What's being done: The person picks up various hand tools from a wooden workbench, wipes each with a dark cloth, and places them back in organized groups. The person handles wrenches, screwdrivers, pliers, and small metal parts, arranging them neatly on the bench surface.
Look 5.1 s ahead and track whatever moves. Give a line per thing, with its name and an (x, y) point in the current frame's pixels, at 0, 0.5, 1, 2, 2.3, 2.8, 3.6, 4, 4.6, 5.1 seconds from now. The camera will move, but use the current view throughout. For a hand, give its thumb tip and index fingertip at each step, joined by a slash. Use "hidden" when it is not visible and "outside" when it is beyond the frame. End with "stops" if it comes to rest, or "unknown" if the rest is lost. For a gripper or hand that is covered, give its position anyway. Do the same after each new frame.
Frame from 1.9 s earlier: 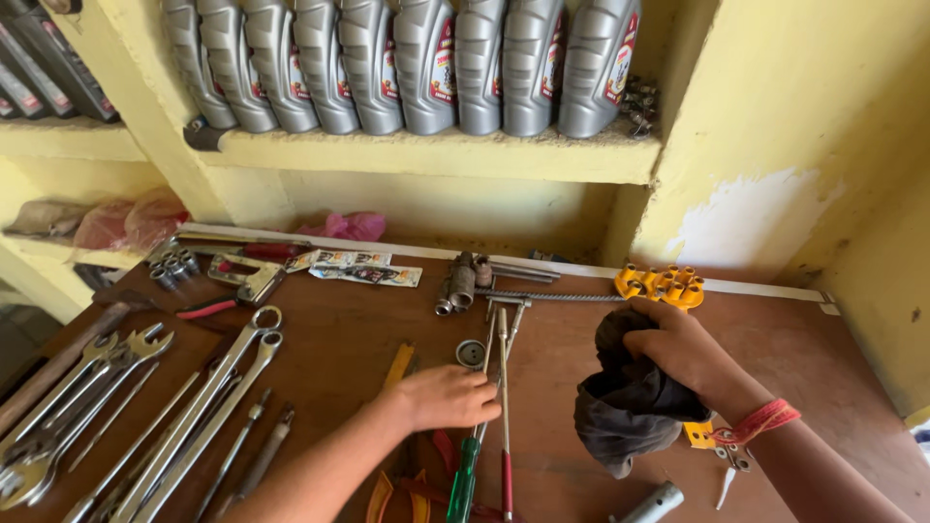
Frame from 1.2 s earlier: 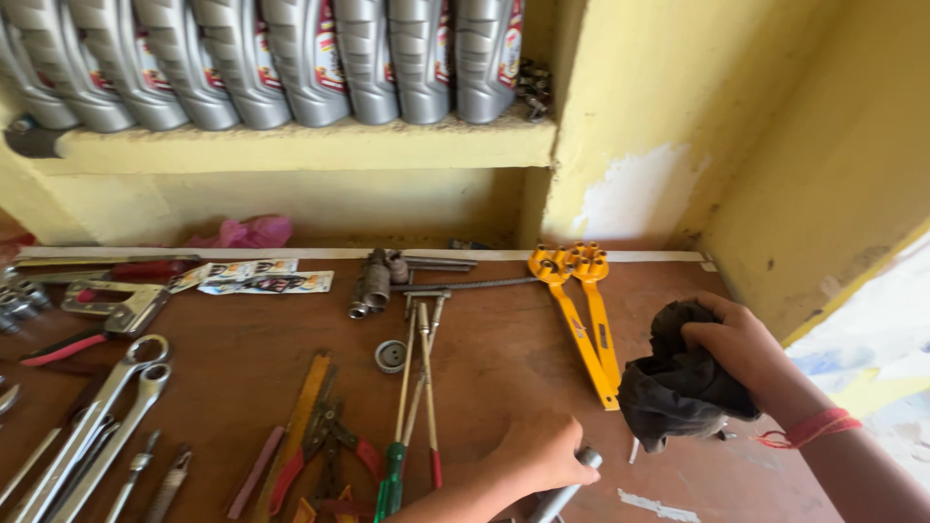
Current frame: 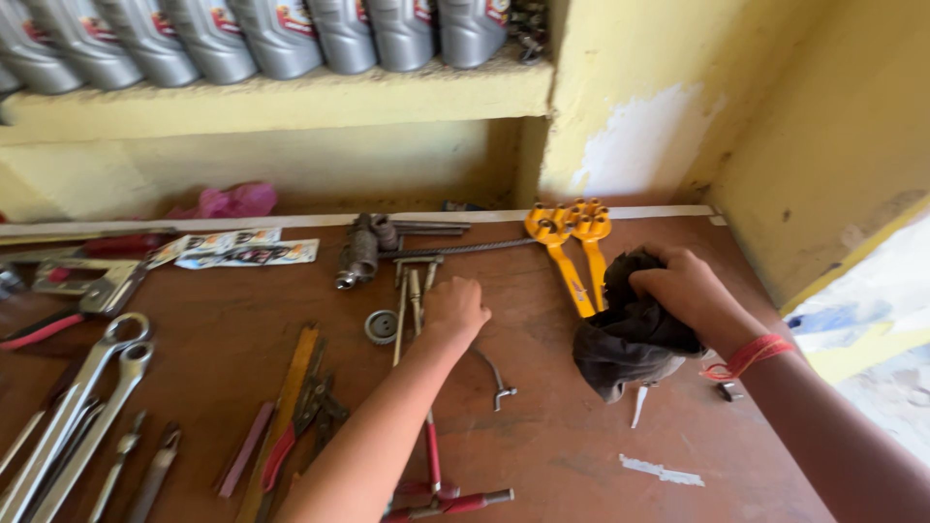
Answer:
dark cloth: (628, 331) (627, 360) (561, 404) (560, 405) (561, 405) (567, 402) (573, 402) (573, 404) (564, 395) (557, 395)
thin flat metal blade: (682, 478) (682, 478) (669, 461) (687, 445) (661, 426) (652, 401) (681, 365) (667, 370) (677, 369) (677, 369)
thin flat metal blade: (641, 466) (641, 466) (641, 466) (665, 426) (671, 386) stops
left hand: (485, 312)/(467, 306) (630, 339)/(628, 294) (571, 392)/(560, 341) (577, 391)/(560, 336) (577, 391)/(562, 336) (583, 387)/(570, 336) (588, 385)/(577, 334) (587, 387)/(574, 337) (577, 376)/(562, 332) (567, 376)/(552, 337)
right hand: (639, 280)/(636, 260) (636, 312)/(627, 285) (664, 456)/(680, 413) (661, 413)/(701, 369) (675, 401)/(691, 366) (660, 398)/(688, 353) (670, 373)/(706, 373) (664, 372)/(697, 372) (670, 295)/(676, 303) (685, 382)/(666, 343)

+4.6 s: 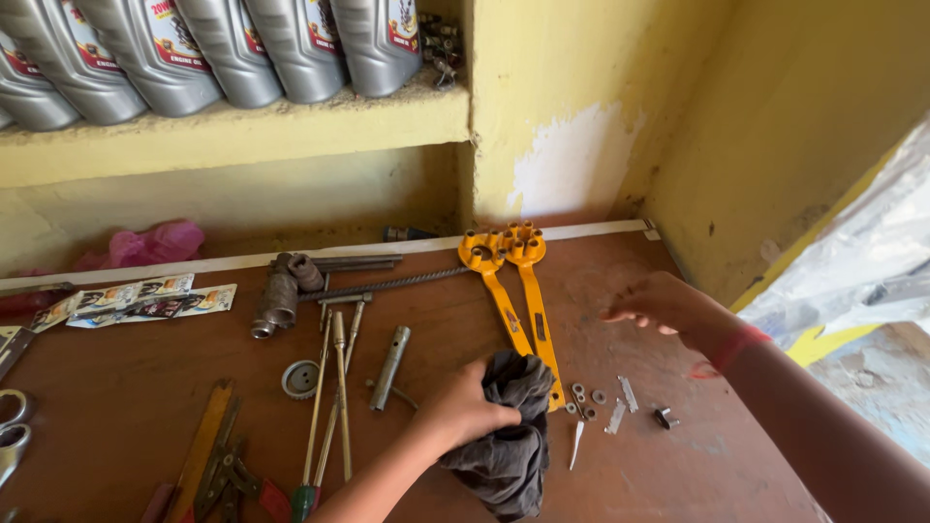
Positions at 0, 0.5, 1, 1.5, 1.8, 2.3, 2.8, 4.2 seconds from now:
dark cloth: (506, 436) (498, 436) (496, 441) (493, 430) (494, 435) (494, 437) (490, 435) (487, 425)
thin flat metal blade: (628, 394) (628, 394) (623, 385) (581, 318) (565, 309) stops
thin flat metal blade: (616, 417) (616, 417) (616, 417) (616, 417) (616, 417) (608, 412) (598, 419) (560, 309)
left hand: (517, 415)/(503, 366) (507, 416)/(493, 372) (507, 419)/(496, 371) (500, 415)/(488, 366) (502, 418)/(487, 368) (505, 418)/(492, 370) (501, 413)/(487, 371) (495, 407)/(470, 374)
right hand: (612, 315)/(620, 322) (630, 409)/(610, 367) (625, 409)/(619, 373) (581, 310)/(585, 302) (584, 330)/(584, 321) (608, 428)/(602, 389) (593, 420)/(606, 400) (573, 386)/(574, 374)

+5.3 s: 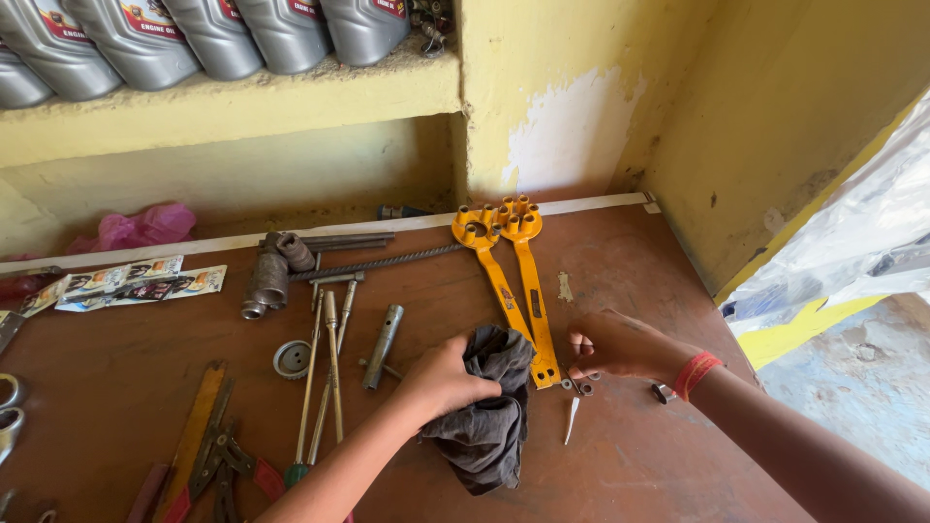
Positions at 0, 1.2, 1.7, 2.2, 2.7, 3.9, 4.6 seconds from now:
small steel nut: (575, 366) (584, 301) stops
small steel washer: (594, 375) (586, 373) (574, 324) stops
small dark nut: (586, 389) (586, 389) (586, 389) (581, 389) (588, 314) stops
right hand: (572, 374)/(581, 361) (589, 381)/(589, 363) (573, 322)/(577, 318) (582, 396)/(591, 383) (586, 313)/(589, 308) (576, 375)/(573, 369) (572, 374)/(573, 365)

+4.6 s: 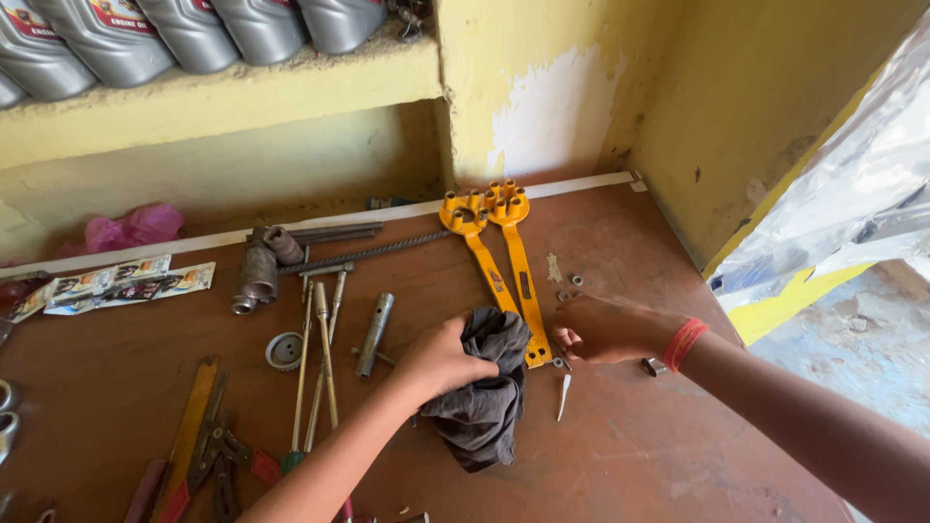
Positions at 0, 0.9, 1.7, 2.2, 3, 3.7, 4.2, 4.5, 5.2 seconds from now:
small steel nut: (568, 353) (581, 287) stops
short steel socket: (655, 366) (655, 366) (647, 359) (565, 296) (549, 298) stops
white tapered plastic nozzle: (564, 397) (564, 397) (564, 397) (564, 397) (562, 395) (570, 320) (556, 322) stops
left hand: (494, 370)/(480, 326) (495, 371)/(483, 325) (498, 366)/(489, 320) (495, 366)/(483, 319) (496, 370)/(479, 324) (497, 369)/(475, 331) (499, 370)/(486, 321) (502, 373)/(486, 323) (512, 369)/(502, 319)
right hand: (567, 353)/(568, 345) (586, 290)/(588, 289) (638, 364)/(632, 338) (559, 296)/(560, 289) (568, 382)/(556, 373) (578, 320)/(581, 312) (552, 358)/(560, 343) (562, 359)/(576, 345) (569, 350)/(576, 346)

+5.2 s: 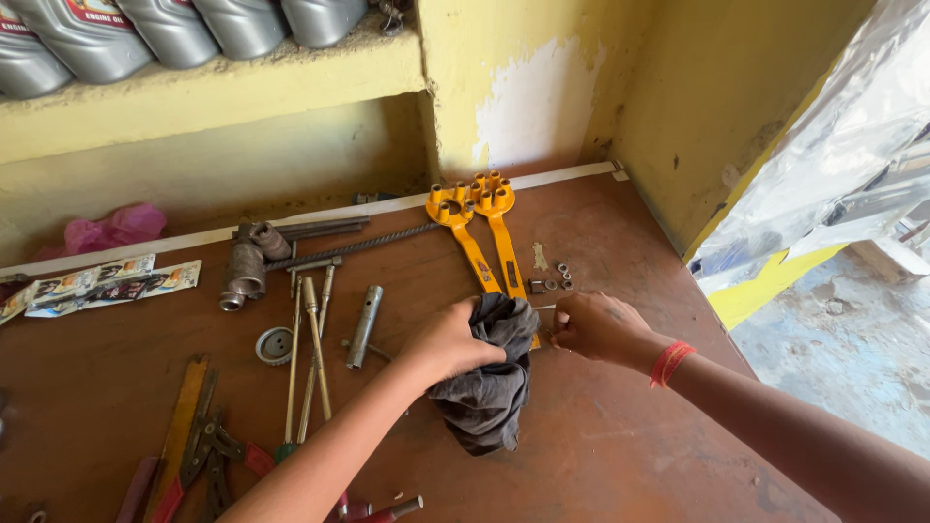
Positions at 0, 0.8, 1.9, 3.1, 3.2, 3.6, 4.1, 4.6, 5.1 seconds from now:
dark cloth: (487, 375) (471, 375) (487, 374) (467, 299) (470, 310) (506, 415) outside (535, 468) (558, 441)
small steel washer: (557, 343) (557, 346) (562, 298) hidden hidden hidden hidden hidden hidden
left hand: (501, 357)/(491, 309) (481, 356)/(470, 313) (499, 355)/(489, 309) (383, 307)/(382, 341) (390, 314)/(382, 333) (451, 407)/(437, 383) (457, 480)/(455, 449) (454, 439)/(449, 422) (455, 420)/(457, 399)
right hand: (558, 339)/(564, 334) (546, 302)/(547, 297) (561, 298)/(567, 295) (459, 283)/(457, 248) (464, 293)/(464, 262) (503, 391)/(511, 345) outside/(602, 460) (573, 454)/(568, 400) (585, 438)/(571, 399)

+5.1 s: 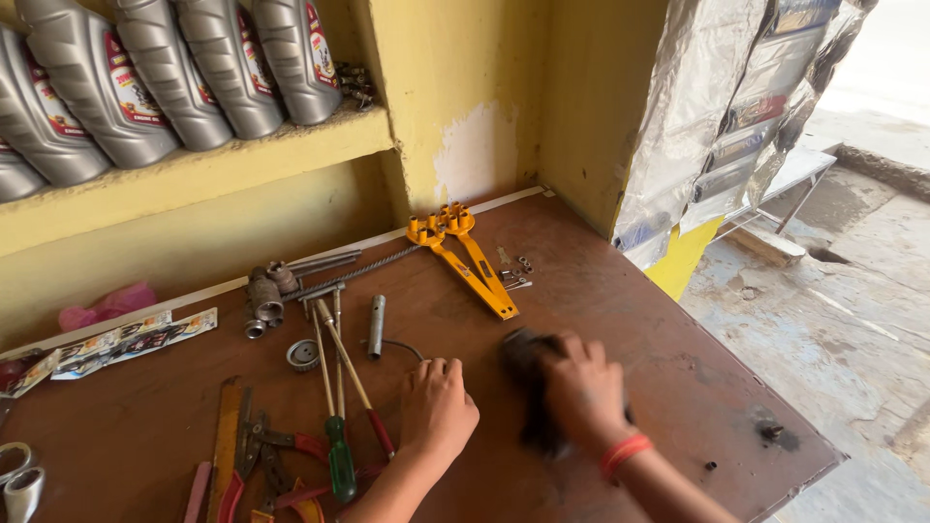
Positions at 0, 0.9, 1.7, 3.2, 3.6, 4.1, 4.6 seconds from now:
dark cloth: (541, 389) (719, 325) (801, 469) (518, 372) (556, 380) (563, 369) (577, 345)
tiny black nut: (711, 465) (711, 465) (702, 445) hidden hidden hidden hidden
small black clump of parts: (773, 433) (773, 433) (747, 400) (466, 332) (450, 337) stops
left hand: (457, 392)/(454, 376) (624, 472)/(606, 442) (705, 448)/(675, 419) (449, 340)/(451, 349) (440, 333)/(439, 343) (440, 335)/(437, 341) (421, 360)/(414, 366)
right hand: (560, 379)/(542, 355) (742, 282)/(731, 293) (743, 410)/(747, 395) (481, 334)/(482, 331) (507, 333)/(518, 332) (488, 354)/(511, 347) (560, 325)/(531, 303)

